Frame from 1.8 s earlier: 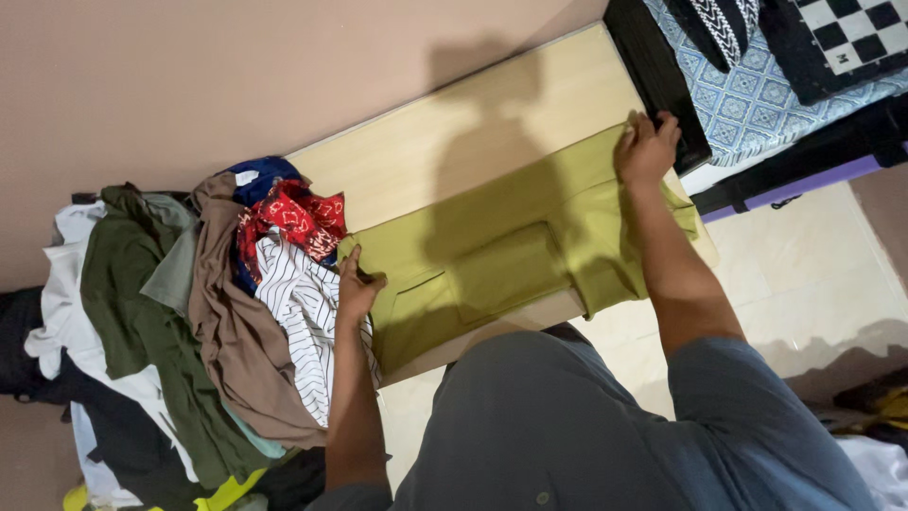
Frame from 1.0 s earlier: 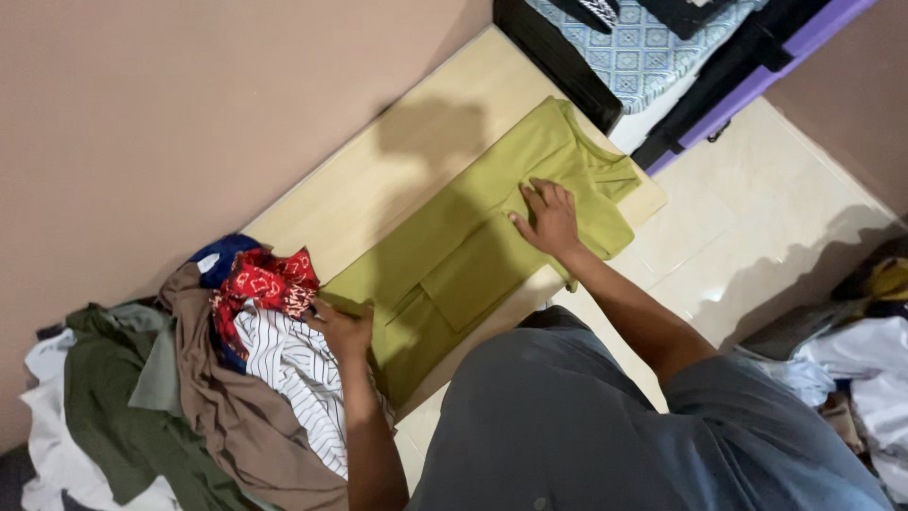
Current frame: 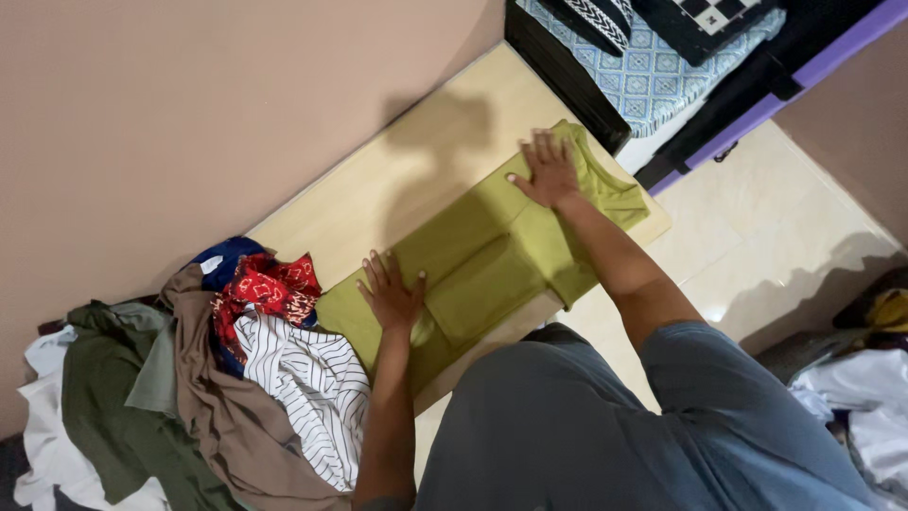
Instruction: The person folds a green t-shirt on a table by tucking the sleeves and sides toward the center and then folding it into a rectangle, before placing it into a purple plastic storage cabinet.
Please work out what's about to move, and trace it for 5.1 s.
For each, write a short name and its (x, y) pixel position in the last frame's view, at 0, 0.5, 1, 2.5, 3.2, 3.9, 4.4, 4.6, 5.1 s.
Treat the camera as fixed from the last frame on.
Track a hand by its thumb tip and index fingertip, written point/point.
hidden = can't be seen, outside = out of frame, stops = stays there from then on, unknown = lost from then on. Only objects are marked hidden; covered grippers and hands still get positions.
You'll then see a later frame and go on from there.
olive green shirt: (480, 258) (497, 255) (511, 241) (459, 274) (451, 282) (457, 284) (472, 252) (482, 241) (494, 228)
left hand: (421, 275)/(387, 253) (486, 231)/(459, 209) (496, 219)/(465, 199) (403, 325)/(362, 304) (387, 337)/(349, 314) (395, 349)/(366, 322) (461, 251)/(451, 245) (445, 245)/(425, 233) (436, 256)/(422, 234)
right hand: (508, 177)/(524, 139) (530, 170)/(542, 132) (535, 177)/(539, 138) (473, 257)/(474, 217) (569, 256)/(635, 241) (624, 316)/(630, 303) (490, 273)/(486, 258) (559, 197)/(541, 167) (575, 128)/(560, 120)

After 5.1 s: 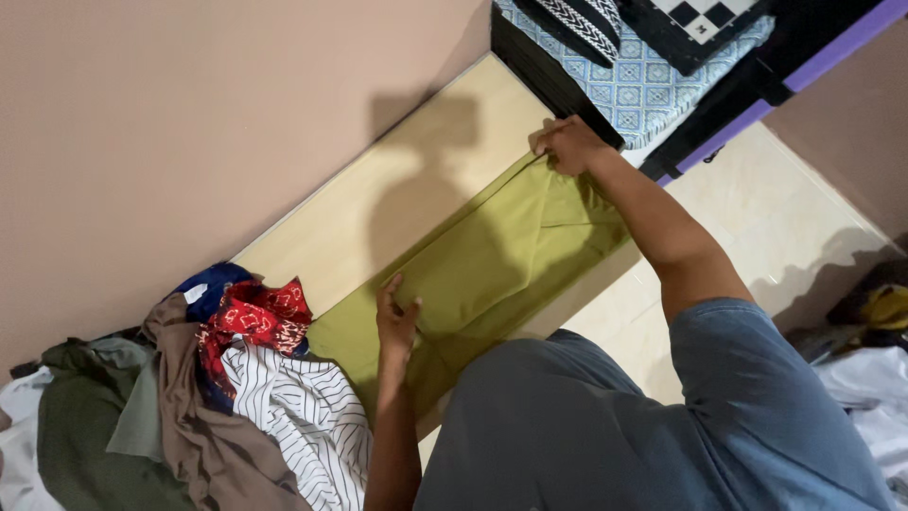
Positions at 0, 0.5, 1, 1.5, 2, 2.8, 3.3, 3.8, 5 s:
left hand: (415, 302)/(400, 279) (411, 315)/(388, 279) (420, 318)/(387, 281) (428, 322)/(386, 282) (427, 331)/(362, 290) (468, 283)/(422, 258) (411, 283)/(386, 268) (382, 282)/(374, 279) (518, 272)/(514, 265)
right hand: (557, 164)/(542, 156) (544, 156)/(541, 149) (547, 151)/(541, 143) (490, 217)/(498, 176) (480, 234)/(488, 180) (497, 215)/(502, 176) (536, 174)/(542, 140) (535, 174)/(540, 143) (543, 140)/(549, 146)

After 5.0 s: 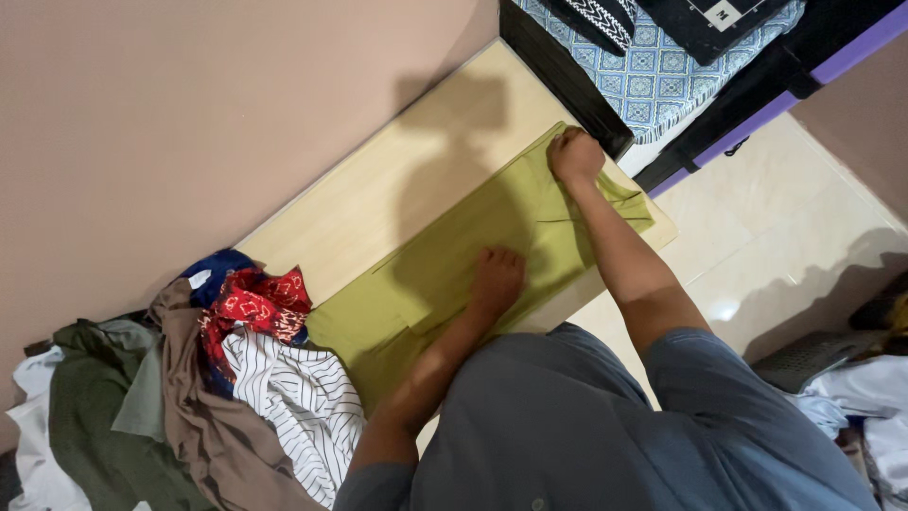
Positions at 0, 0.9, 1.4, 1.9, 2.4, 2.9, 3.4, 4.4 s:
olive green shirt: (475, 263) (473, 261) (466, 280) (452, 305) (442, 293) (448, 257) (449, 276) (375, 305)
left hand: (519, 274)/(516, 266) (436, 290)/(401, 259) (382, 274)/(371, 260) (358, 317)/(332, 298) (396, 374)/(350, 338) (445, 356)/(394, 332) (377, 369)/(347, 347) (286, 429)/(291, 412)
right hand: (557, 135)/(563, 142) (489, 249)/(502, 209) (458, 315)/(471, 276) (460, 297)/(502, 267) (442, 283)/(481, 244) (448, 243)/(465, 195) (452, 308)/(479, 266) (421, 434)/(424, 422)

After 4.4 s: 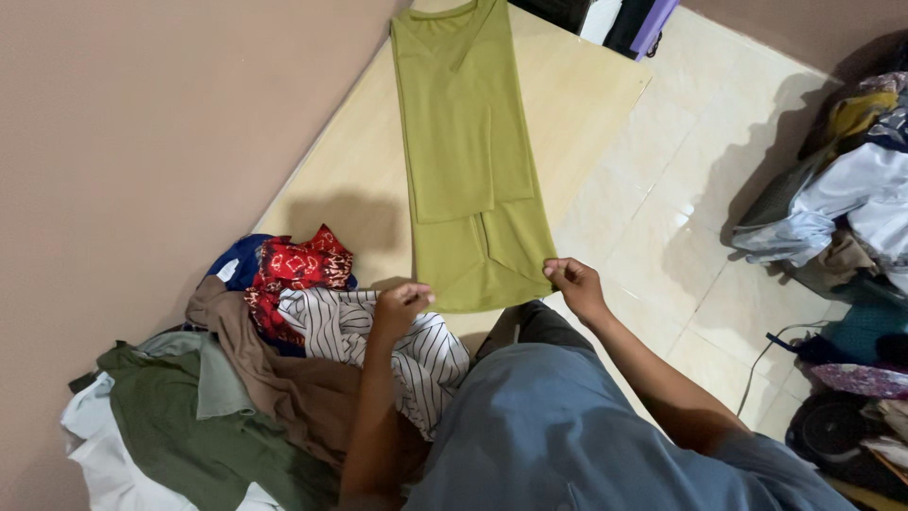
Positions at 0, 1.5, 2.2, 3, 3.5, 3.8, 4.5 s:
olive green shirt: (471, 163) (488, 143) (484, 141) (486, 125) (487, 140) (489, 160) (489, 170)
left hand: (430, 302)/(427, 290) (421, 145)/(426, 150) (428, 139)/(425, 151) (427, 159)/(423, 173) (444, 214)/(438, 211) (445, 209)/(428, 218) (424, 177)/(432, 182)
right hand: (549, 273)/(546, 264) (541, 118)/(541, 136) (535, 113)/(546, 124) (547, 139)/(559, 148) (560, 185)/(568, 184) (554, 181)/(569, 173) (548, 142)/(548, 157)

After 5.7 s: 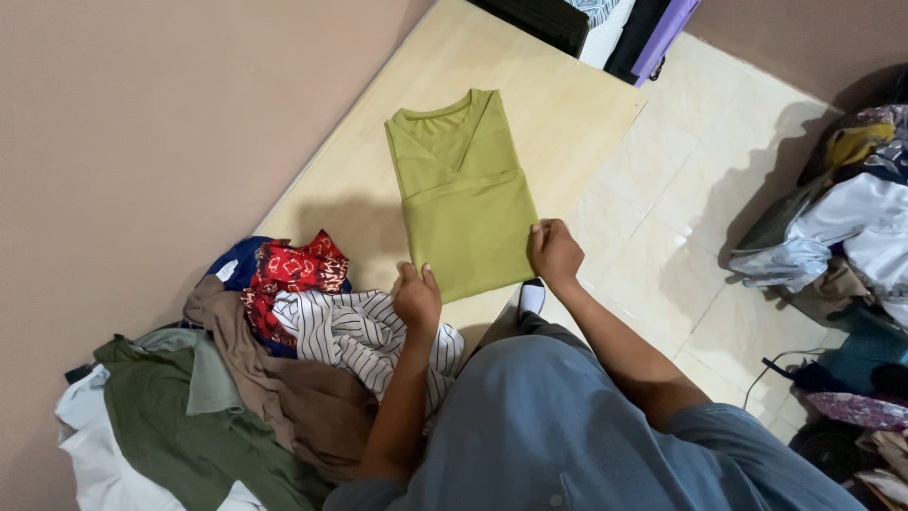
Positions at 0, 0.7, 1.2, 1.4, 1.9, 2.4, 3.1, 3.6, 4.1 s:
olive green shirt: (461, 199) (468, 192) (476, 191) (480, 193) (478, 193) (472, 203) (461, 200) (462, 202) (481, 228)
left hand: (429, 265)/(409, 263) (477, 270)/(444, 239) (487, 238)/(474, 209) (486, 239)/(467, 210) (485, 219)/(473, 191) (456, 223)/(417, 195) (430, 309)/(423, 287) (427, 307)/(425, 293) (424, 309)/(422, 295)
right hand: (534, 228)/(542, 225) (516, 251)/(529, 217) (479, 237)/(481, 204) (486, 232)/(495, 196) (483, 219)/(486, 187) (502, 208)/(523, 170) (545, 271)/(547, 256) (547, 276)/(545, 263) (575, 268)/(577, 258)

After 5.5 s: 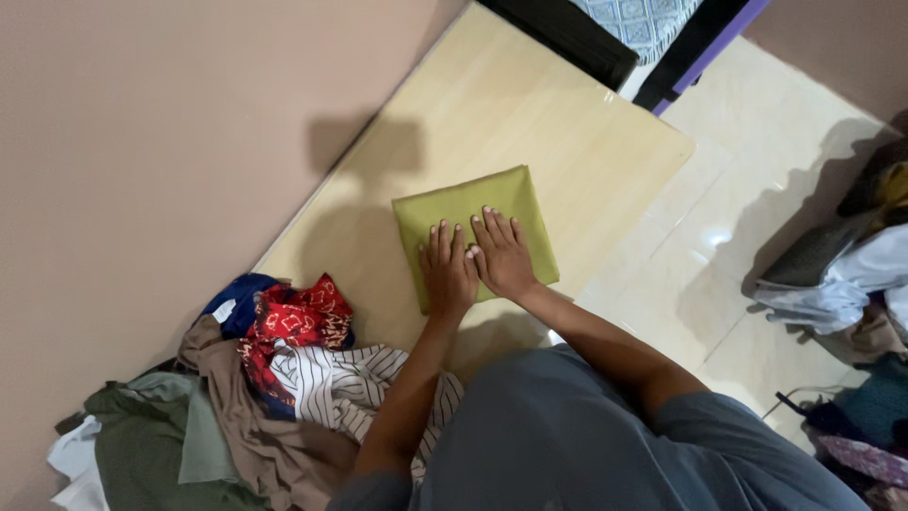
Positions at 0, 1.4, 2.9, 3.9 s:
olive green shirt: (474, 234) (480, 237) (470, 257) (473, 302)
left hand: (469, 254)/(457, 229) (443, 213)/(408, 192) (455, 312)/(420, 288) (432, 368)/(427, 354)
right hand: (475, 249)/(477, 217) (499, 206)/(536, 168) (515, 282)/(525, 245) (553, 336)/(556, 322)

